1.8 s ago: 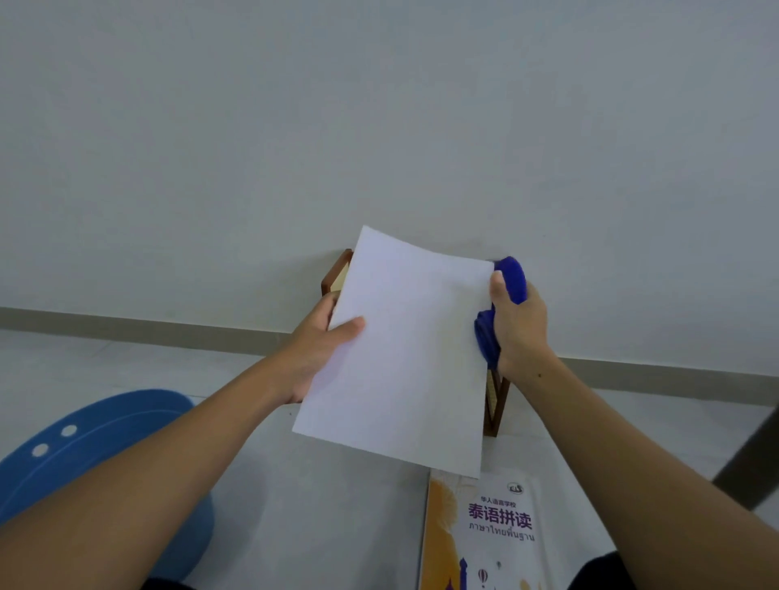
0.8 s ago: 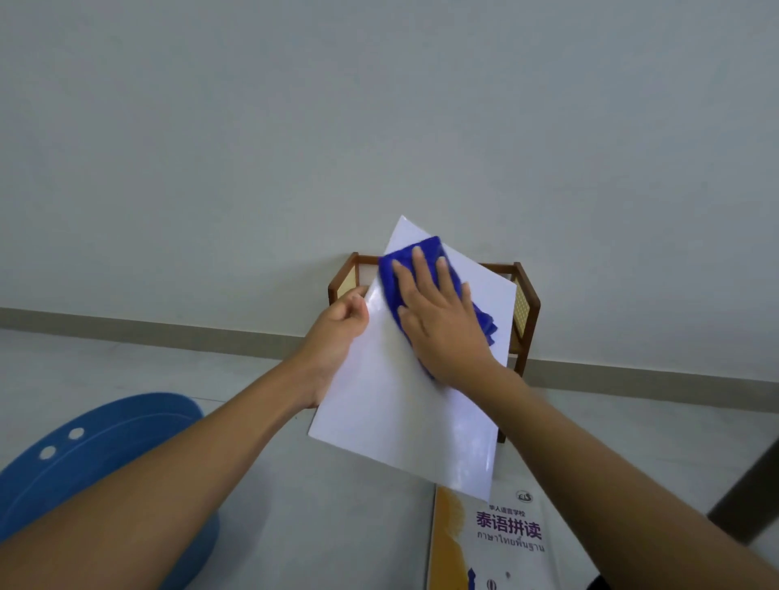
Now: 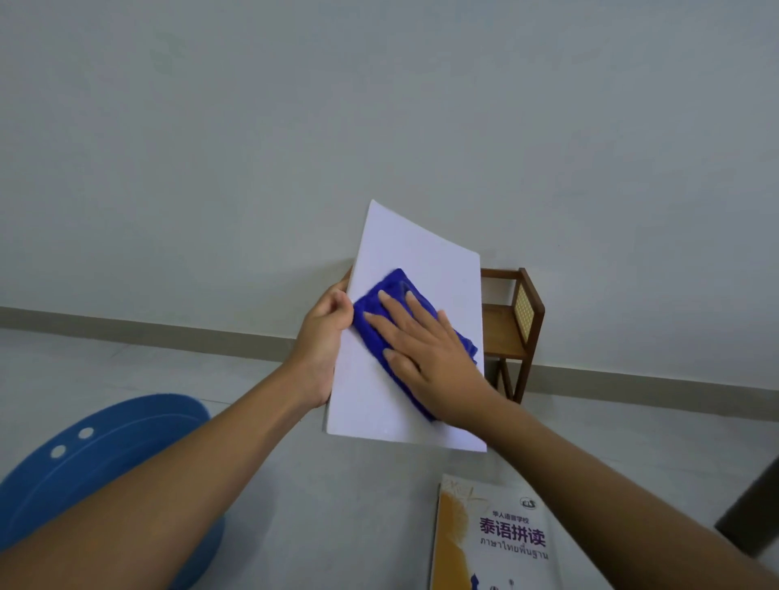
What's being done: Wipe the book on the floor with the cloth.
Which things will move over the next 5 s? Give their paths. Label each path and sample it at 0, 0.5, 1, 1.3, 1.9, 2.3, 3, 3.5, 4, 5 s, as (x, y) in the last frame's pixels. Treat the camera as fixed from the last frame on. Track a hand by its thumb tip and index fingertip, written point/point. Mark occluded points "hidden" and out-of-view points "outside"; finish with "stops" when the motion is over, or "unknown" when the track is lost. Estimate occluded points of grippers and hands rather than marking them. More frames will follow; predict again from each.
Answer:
blue cloth: (402, 326) (381, 348) (382, 370) (413, 375) (470, 318) (503, 369) (459, 378) (511, 400) (580, 515) (570, 550)
teal and red book with white back: (408, 331) (383, 320) (374, 321) (375, 320) (402, 360) (414, 370) (431, 380) (457, 401) (497, 510) (500, 564)
left hand: (351, 292)/(368, 284) (324, 299)/(336, 298) (315, 301)/(330, 301) (316, 296)/(333, 292) (362, 306)/(378, 306) (380, 309)/(388, 325) (451, 384)/(462, 342) (408, 378)/(397, 359) (449, 496)/(433, 494) (459, 575)/(433, 557)
right hand: (389, 345)/(369, 306) (369, 382)/(345, 343) (398, 408)/(356, 368) (431, 397)/(394, 367) (473, 331)/(460, 295) (520, 349)/(528, 320) (445, 301)/(439, 332) (487, 343)/(482, 338) (539, 452)/(537, 457) (542, 482)/(548, 501)

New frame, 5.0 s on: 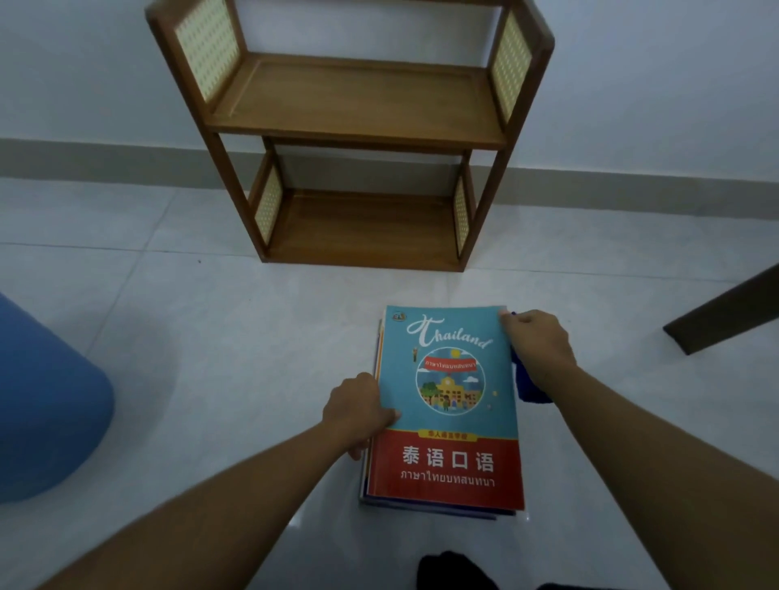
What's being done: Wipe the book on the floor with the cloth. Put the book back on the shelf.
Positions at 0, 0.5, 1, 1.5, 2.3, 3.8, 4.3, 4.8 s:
blue cloth: (527, 380) (392, 339) (271, 384) (273, 366) stops
teal and red book with white back: (447, 405) (436, 407) (436, 407) (436, 407) (445, 402) (464, 334) (460, 324) (370, 140)
left hand: (400, 413)/(372, 397) (295, 331)/(298, 339) (214, 352)/(220, 355) (311, 340)/(318, 346) (399, 367)/(391, 358) (413, 309)/(397, 264) (407, 318)/(390, 274) (306, 95)/(307, 73)
right hand: (502, 309)/(506, 328) (383, 319)/(384, 286) (282, 381)/(277, 339) (430, 301)/(433, 282) (476, 348)/(491, 361) (509, 332)/(501, 283) (487, 331)/(490, 287) (419, 81)/(423, 44)

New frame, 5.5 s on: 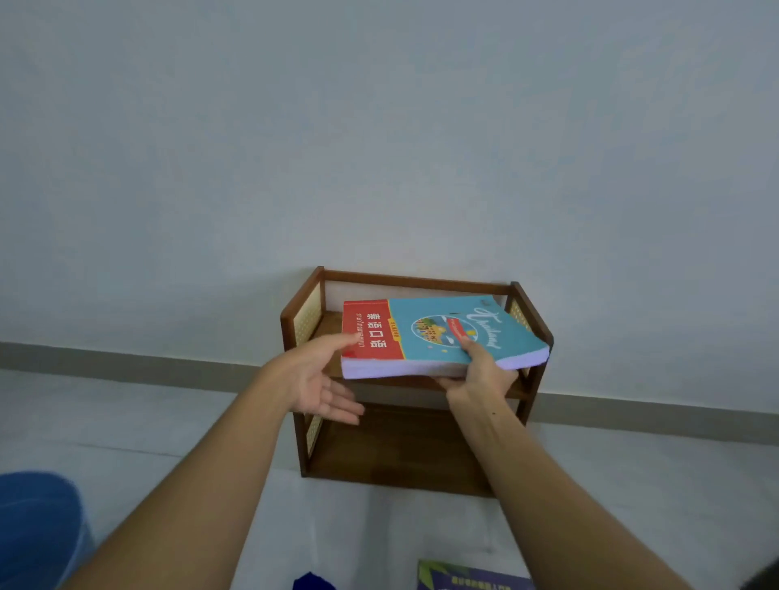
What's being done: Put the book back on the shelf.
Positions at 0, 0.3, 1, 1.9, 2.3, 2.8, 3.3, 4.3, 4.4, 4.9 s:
teal and red book with white back: (436, 332) (419, 326) (409, 326) (411, 340) stops
purple book in clear plastic sleeve: (475, 579) (475, 579) (475, 579) (475, 579) outside outside (468, 584) (448, 538) (446, 552) (409, 491)
left hand: (369, 340)/(352, 366) (356, 328)/(351, 337) (370, 347)/(361, 338) (405, 415)/(419, 417) outside outside (404, 525)/(400, 512) (401, 490)/(388, 470) (402, 492)/(390, 480) (359, 484)/(322, 470)
right hand: (453, 335)/(487, 343) (435, 326)/(465, 345) (426, 322)/(448, 344) (520, 451)/(515, 439) outside outside (515, 553)/(514, 532) (479, 536)/(482, 507) (475, 537)/(478, 509) (433, 483)/(445, 474)

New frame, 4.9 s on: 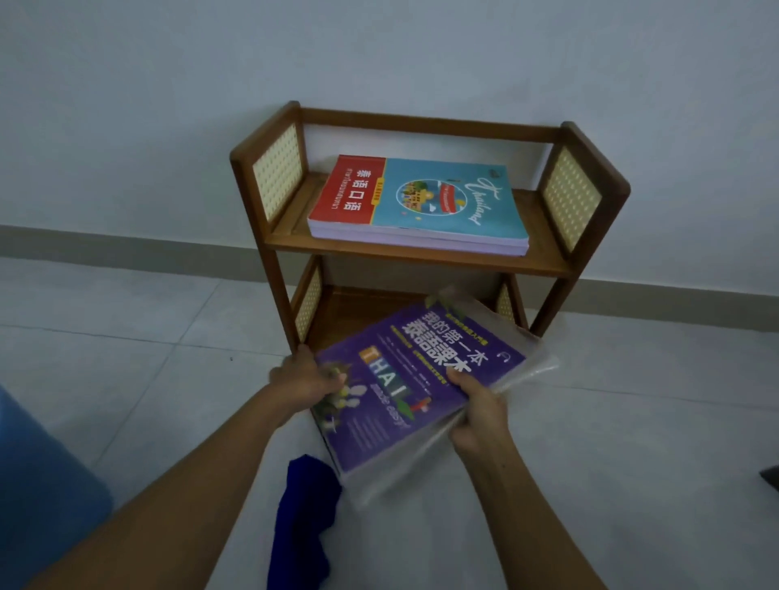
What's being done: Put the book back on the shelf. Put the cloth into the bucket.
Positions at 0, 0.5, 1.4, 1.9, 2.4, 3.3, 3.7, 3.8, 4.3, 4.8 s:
blue cloth: (303, 521) (303, 521) (303, 521) (303, 521) (310, 523) (278, 418) (166, 375) (107, 398) outside outside
purple book in clear plastic sleeve: (414, 380) (396, 300) (385, 310) (338, 372) stops
left hand: (356, 372)/(315, 357) (338, 326)/(338, 330) (348, 337)/(348, 333) (290, 429)/(303, 417) (300, 478)/(301, 451) (256, 393)/(256, 365) (103, 306)/(68, 272) (27, 306)/outside outside outside
right hand: (442, 371)/(457, 362) (417, 320)/(433, 320) (419, 331)/(425, 331) (394, 397)/(389, 390) (318, 480)/(328, 465) (293, 392)/(287, 371) (137, 319)/(142, 301) (54, 317)/(68, 302) outside outside

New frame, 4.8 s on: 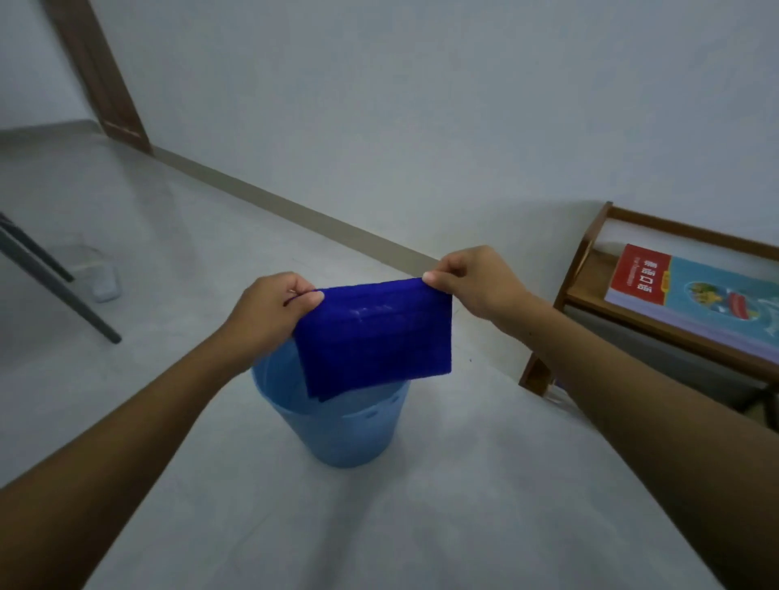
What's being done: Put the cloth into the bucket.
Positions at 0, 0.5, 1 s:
blue cloth: (374, 337) (372, 385) (384, 403)
left hand: (313, 288)/(315, 304) (338, 396)/(335, 398) (338, 488)/(354, 460)
right hand: (427, 272)/(428, 285) (427, 352)/(425, 354) (441, 411)/(425, 395)

